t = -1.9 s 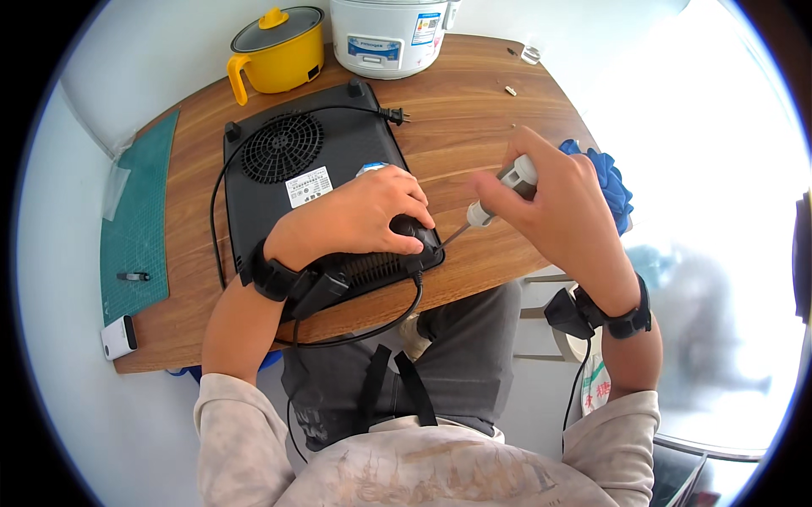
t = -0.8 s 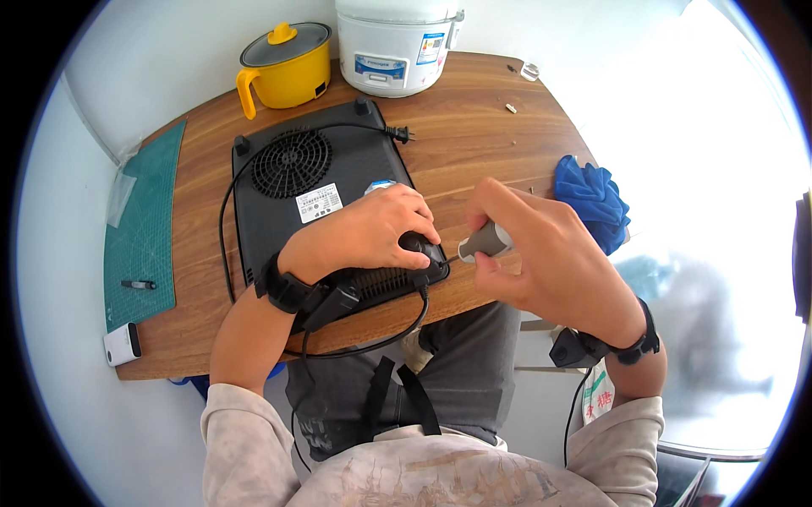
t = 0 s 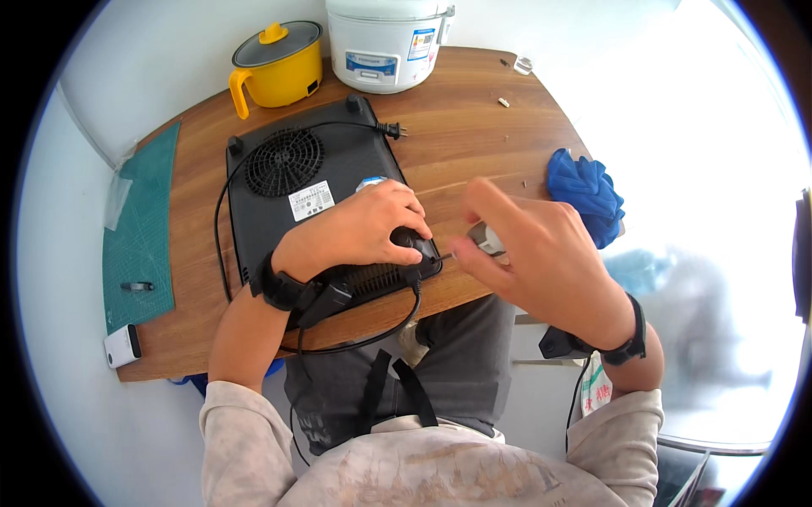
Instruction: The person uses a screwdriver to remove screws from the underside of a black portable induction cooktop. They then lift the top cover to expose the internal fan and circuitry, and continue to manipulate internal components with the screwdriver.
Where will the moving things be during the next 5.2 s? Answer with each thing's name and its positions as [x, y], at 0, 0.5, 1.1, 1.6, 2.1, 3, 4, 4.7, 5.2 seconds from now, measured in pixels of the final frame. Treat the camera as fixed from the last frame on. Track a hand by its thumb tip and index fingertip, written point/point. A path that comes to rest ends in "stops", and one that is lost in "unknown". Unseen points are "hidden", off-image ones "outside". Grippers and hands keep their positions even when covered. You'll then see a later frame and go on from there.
grey and white screwdriver: [481, 240] [484, 241] [485, 251] [519, 259] [511, 262] [477, 231] [460, 227] [472, 236] [480, 231]
right hand: [476, 257]/[485, 224] [481, 245]/[496, 207] [481, 239]/[506, 228] [539, 247]/[548, 246] [526, 251]/[539, 251] [473, 228]/[477, 187] [442, 237]/[447, 209] [471, 250]/[466, 210] [464, 234]/[481, 209]

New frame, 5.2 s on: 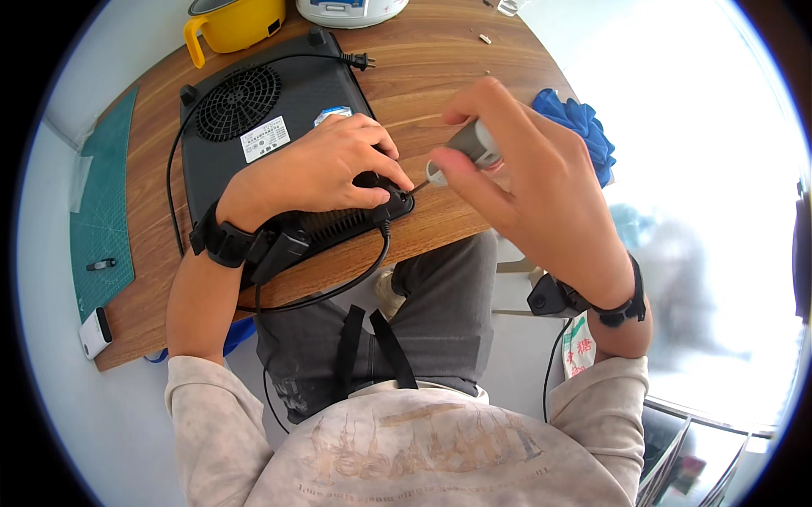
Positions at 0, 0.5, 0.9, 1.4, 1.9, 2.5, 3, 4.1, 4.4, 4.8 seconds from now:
grey and white screwdriver: [457, 153] [488, 163] [499, 176] [494, 177] [465, 151] [433, 142] [421, 161] [480, 148] [477, 152] [462, 144]
right hand: [438, 158]/[458, 127] [502, 155]/[517, 129] [520, 167]/[530, 151] [512, 171]/[521, 154] [454, 168]/[477, 104] [444, 160]/[438, 90] [428, 181]/[429, 117] [489, 142]/[521, 92] [479, 153]/[519, 104] [436, 156]/[499, 91]

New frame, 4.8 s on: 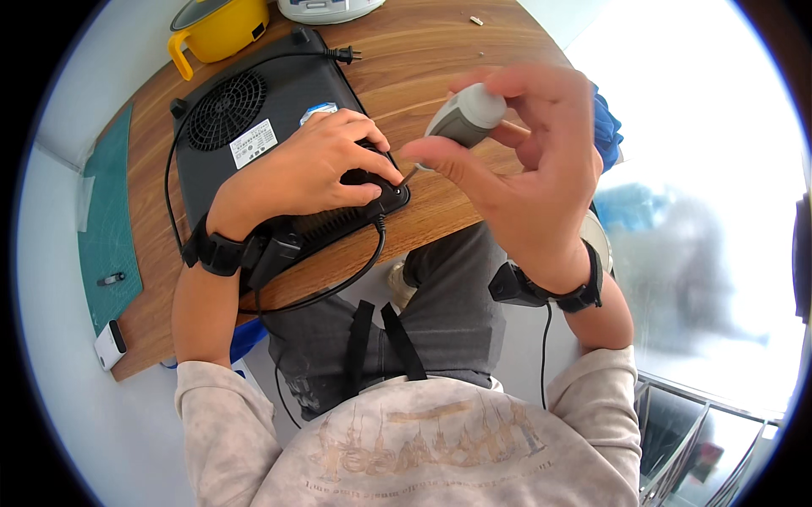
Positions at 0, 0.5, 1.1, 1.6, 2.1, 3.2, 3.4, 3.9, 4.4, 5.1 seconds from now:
grey and white screwdriver: [445, 132] [425, 126] [415, 145] [485, 183] [490, 191] [462, 232] [461, 234] [471, 219] [482, 226] [474, 220]
left hand: [370, 186]/[390, 177] [372, 195]/[387, 180] [371, 190]/[389, 182] [369, 194]/[393, 184] [369, 191]/[390, 178] [361, 188]/[380, 176] [361, 186]/[379, 174] [364, 188]/[381, 173] [362, 195]/[381, 159] [361, 194]/[381, 159]
right hand: [421, 146]/[478, 71] [440, 115]/[447, 50] [426, 165]/[422, 93] [496, 190]/[506, 150] [497, 197]/[518, 182] [468, 249]/[474, 229] [466, 246]/[473, 227] [478, 232]/[479, 228] [496, 243]/[504, 225] [488, 238]/[494, 217]

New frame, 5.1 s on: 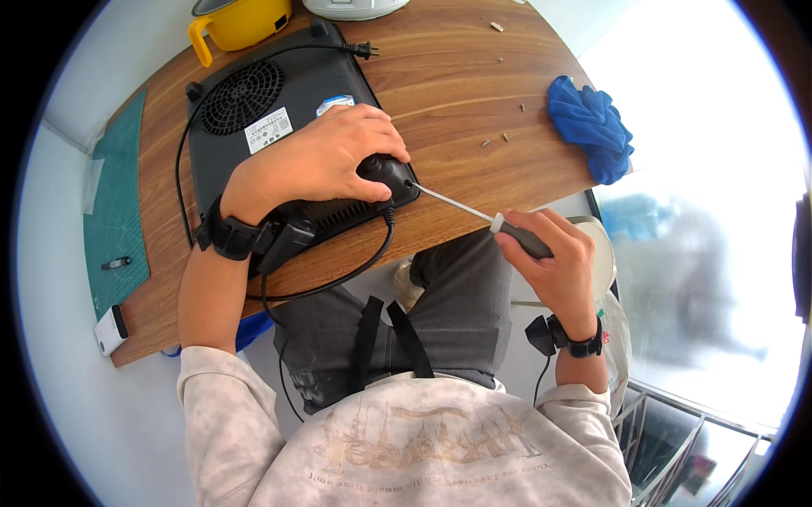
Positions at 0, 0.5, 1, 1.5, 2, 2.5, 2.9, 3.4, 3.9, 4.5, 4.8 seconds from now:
grey and white screwdriver: [490, 221] [485, 213] [473, 190] [442, 175] [436, 147] [421, 144] [429, 158] [460, 148] [464, 151] [464, 159] [445, 169]
left hand: [379, 189]/[399, 156] [381, 193]/[402, 165] [384, 189]/[409, 174] stops
right hand: [502, 239]/[509, 218] [501, 230]/[507, 216] [436, 193]/[457, 156] [417, 174]/[440, 132] [456, 161]/[417, 87] [456, 145]/[442, 86] [456, 165]/[448, 109] [476, 152]/[480, 86] [478, 154]/[486, 102] [469, 161]/[493, 107] [450, 180]/[451, 125]

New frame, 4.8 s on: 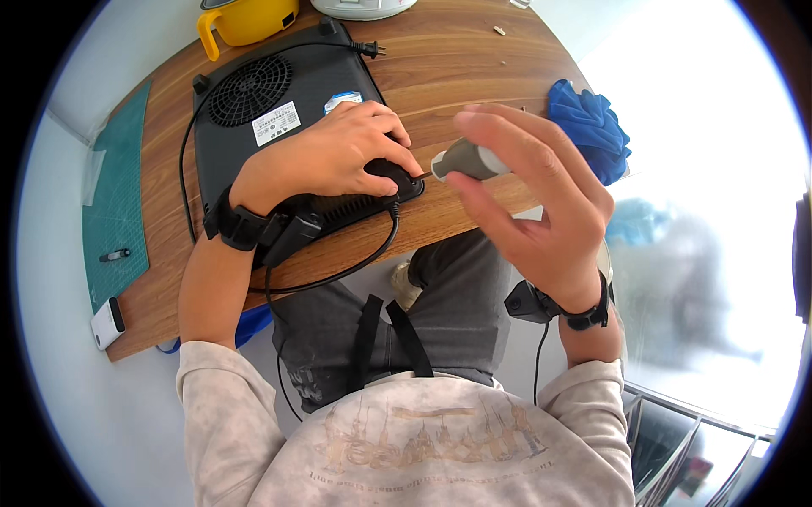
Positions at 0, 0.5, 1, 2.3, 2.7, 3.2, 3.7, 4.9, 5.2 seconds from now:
grey and white screwdriver: [457, 161] [443, 149] [447, 148] [497, 186] [532, 195] [498, 227] [508, 223] [503, 222] [481, 229]
right hand: [460, 173]/[465, 119] [442, 177]/[448, 108] [463, 172]/[462, 114] [500, 201]/[517, 170] [541, 216]/[559, 205] [511, 249]/[525, 250] [520, 244]/[537, 243] [517, 248]/[524, 230] [492, 252]/[490, 220]

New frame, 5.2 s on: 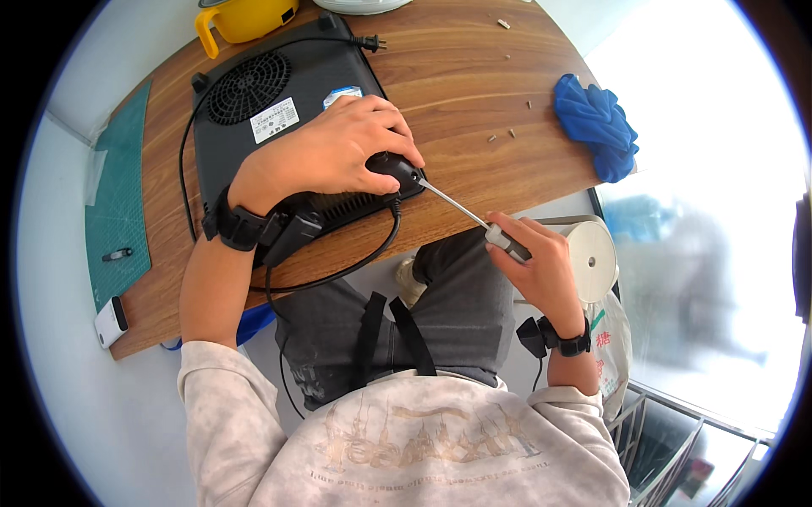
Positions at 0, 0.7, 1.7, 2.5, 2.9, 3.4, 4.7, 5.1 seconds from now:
grey and white screwdriver: [485, 227] [483, 222] [491, 225] [493, 236] [489, 232] [484, 232] [474, 235] [468, 233]
left hand: [387, 186]/[408, 164] [389, 188]/[408, 159] [375, 205]/[414, 161] [376, 208]/[411, 160] unknown
right hand: [495, 250]/[494, 218] [484, 246]/[480, 224] [489, 249]/[489, 226] [500, 258]/[501, 225] [495, 251]/[496, 220] [492, 252]/[488, 223] [478, 254]/[477, 226] [475, 253]/[469, 232]

